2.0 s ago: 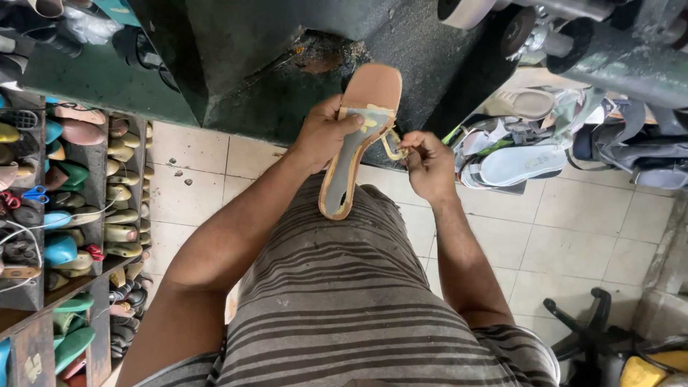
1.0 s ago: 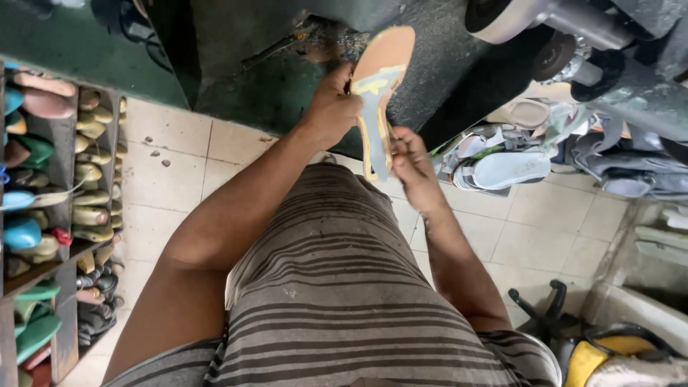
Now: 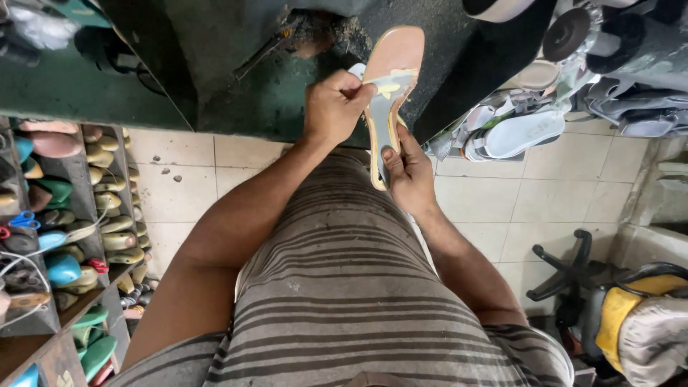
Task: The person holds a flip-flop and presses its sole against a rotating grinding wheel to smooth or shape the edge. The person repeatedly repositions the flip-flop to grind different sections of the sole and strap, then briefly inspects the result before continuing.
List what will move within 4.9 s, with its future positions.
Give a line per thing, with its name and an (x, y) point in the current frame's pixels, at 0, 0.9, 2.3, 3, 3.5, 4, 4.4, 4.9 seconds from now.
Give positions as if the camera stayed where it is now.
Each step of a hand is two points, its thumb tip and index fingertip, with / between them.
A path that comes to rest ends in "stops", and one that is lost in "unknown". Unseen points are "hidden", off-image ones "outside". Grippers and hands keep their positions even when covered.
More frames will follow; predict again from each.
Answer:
tan sandal sole with grey shank: (387, 104) (405, 81) (431, 121) (430, 119) (427, 118) (434, 100) (470, 64) (493, 47)
left hand: (370, 89)/(363, 89) (386, 76)/(398, 53) (436, 85)/(424, 54) (440, 80)/(432, 57) (425, 74)/(429, 53) (403, 48)/(402, 18) (424, 38)/outside (444, 34)/outside
right hand: (383, 146)/(396, 119) (416, 134)/(415, 108) (429, 165)/(449, 111) (417, 166)/(446, 117) (426, 163)/(443, 112) (491, 141)/(493, 114) (558, 84)/(550, 69) (595, 55)/(578, 40)

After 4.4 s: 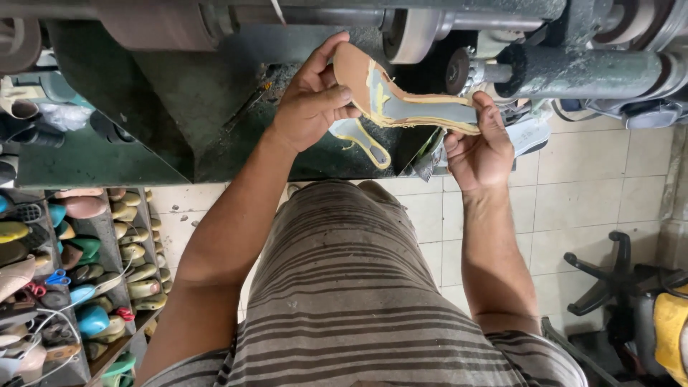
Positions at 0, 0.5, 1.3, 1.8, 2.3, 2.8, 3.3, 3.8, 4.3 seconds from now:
tan sandal sole with grey shank: (398, 104) (415, 87) (408, 83) stops
left hand: (346, 91)/(341, 38) (363, 85)/(350, 33) (354, 76)/(345, 31) (356, 79)/(349, 35) (351, 74)/(346, 31) (355, 74)/(349, 31) (351, 69)/(345, 29) (347, 64)/(343, 28) (349, 55)/(349, 35)
right hand: (486, 109)/(476, 97) (515, 80)/(498, 68) (513, 94)/(503, 76) (518, 94)/(504, 77) (513, 91)/(500, 82) (522, 93)/(504, 83) (517, 98)/(503, 90) (508, 99)/(492, 84) (507, 101)/(495, 92)

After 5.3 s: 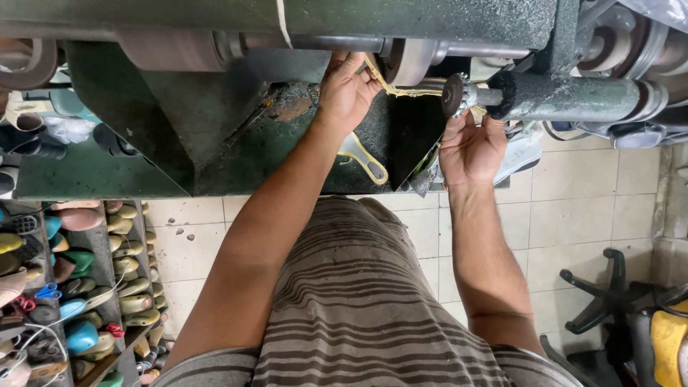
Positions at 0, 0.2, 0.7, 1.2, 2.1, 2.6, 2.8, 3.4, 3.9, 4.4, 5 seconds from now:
tan sandal sole with grey shank: (411, 88) (410, 89) (411, 88) (413, 88) (417, 94) (418, 94) (414, 90) (425, 105) (416, 104) (398, 104) (352, 171)
left hand: (359, 49)/(362, 41) (363, 52)/(368, 53) (365, 53)/(367, 54) (365, 54)/(371, 52) (370, 62)/(377, 58) (364, 60)/(378, 53) (359, 55)/(372, 58) (369, 71)/(394, 57) (361, 58)/(414, 59) (351, 57)/(401, 58) (349, 152)/(332, 110)
right hand: (489, 113)/(482, 105) (495, 111)/(488, 101) (495, 110)/(486, 100) (494, 108)/(490, 94) (516, 111)/(499, 107) (516, 114)/(498, 103) (506, 111)/(490, 98) (524, 125)/(515, 116) (485, 150)/(478, 127) (443, 164)/(449, 140) (359, 192)/(364, 164)

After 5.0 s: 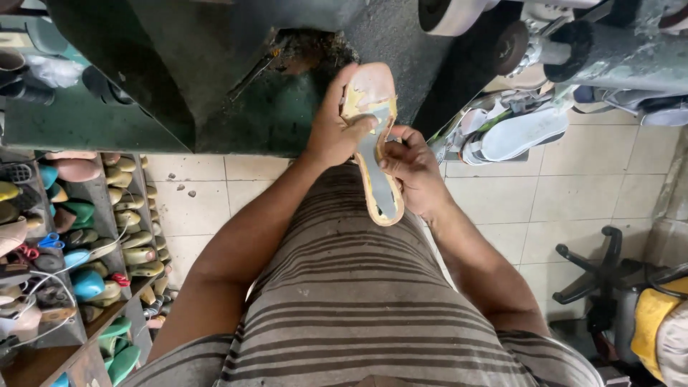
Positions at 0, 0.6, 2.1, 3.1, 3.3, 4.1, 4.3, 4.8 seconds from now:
tan sandal sole with grey shank: (373, 140) (372, 143) (423, 64) (424, 121) (393, 107) (403, 64) (401, 77) (394, 71)
left hand: (371, 119)/(355, 68) (364, 125)/(361, 70) (410, 50)/outside (409, 105)/(411, 74) (381, 95)/(371, 47) (386, 49)/outside (386, 63)/(374, 14) (384, 58)/(371, 11)
right hand: (380, 164)/(387, 133) (374, 166)/(391, 130) (447, 84)/(438, 46) (445, 153)/(443, 104) (423, 119)/(418, 80) (413, 74)/(411, 27) (409, 99)/(412, 38) (404, 89)/(410, 38)

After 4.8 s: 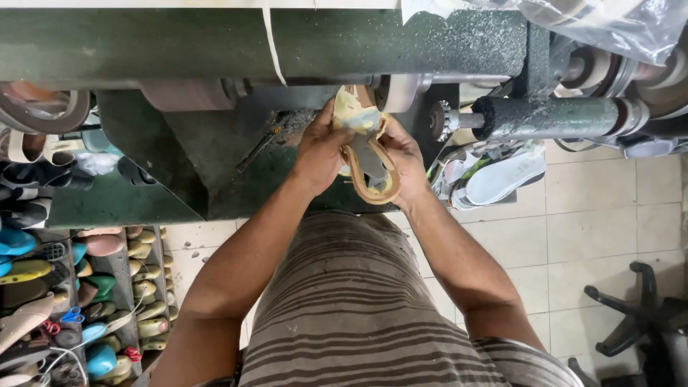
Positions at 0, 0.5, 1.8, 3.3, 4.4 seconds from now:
tan sandal sole with grey shank: (363, 138) (378, 130) (402, 125) (346, 197) (326, 245)
left hand: (354, 128)/(341, 95) (366, 121)/(349, 90) (396, 114)/(372, 76) (356, 168)/(350, 154) (310, 220)/(302, 214)
right hand: (371, 151)/(370, 113) (392, 138)/(381, 111) (414, 113)/(402, 104) (340, 211)/(343, 189) (332, 251)/(323, 226)

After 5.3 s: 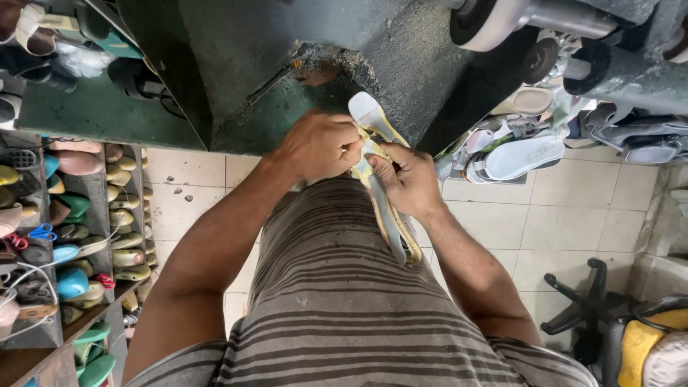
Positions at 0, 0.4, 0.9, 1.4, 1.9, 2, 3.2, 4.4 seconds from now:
tan sandal sole with grey shank: (376, 183) (383, 185) (390, 170) (397, 121) (400, 124) (405, 118) (416, 81) (411, 140)
left hand: (355, 139)/(334, 151) (373, 144)/(355, 138) (390, 114)/(372, 124) (398, 81)/(394, 72) (421, 77)/(403, 33) (430, 78)/(416, 32) (433, 57)/(429, 19) (442, 90)/(432, 89)
right hand: (371, 158)/(374, 157) (376, 148)/(379, 153) (395, 131)/(391, 137) (387, 184)/(409, 119) (439, 132)/(442, 108) (438, 113)/(431, 97) (451, 83)/(449, 60) (433, 127)/(438, 102)

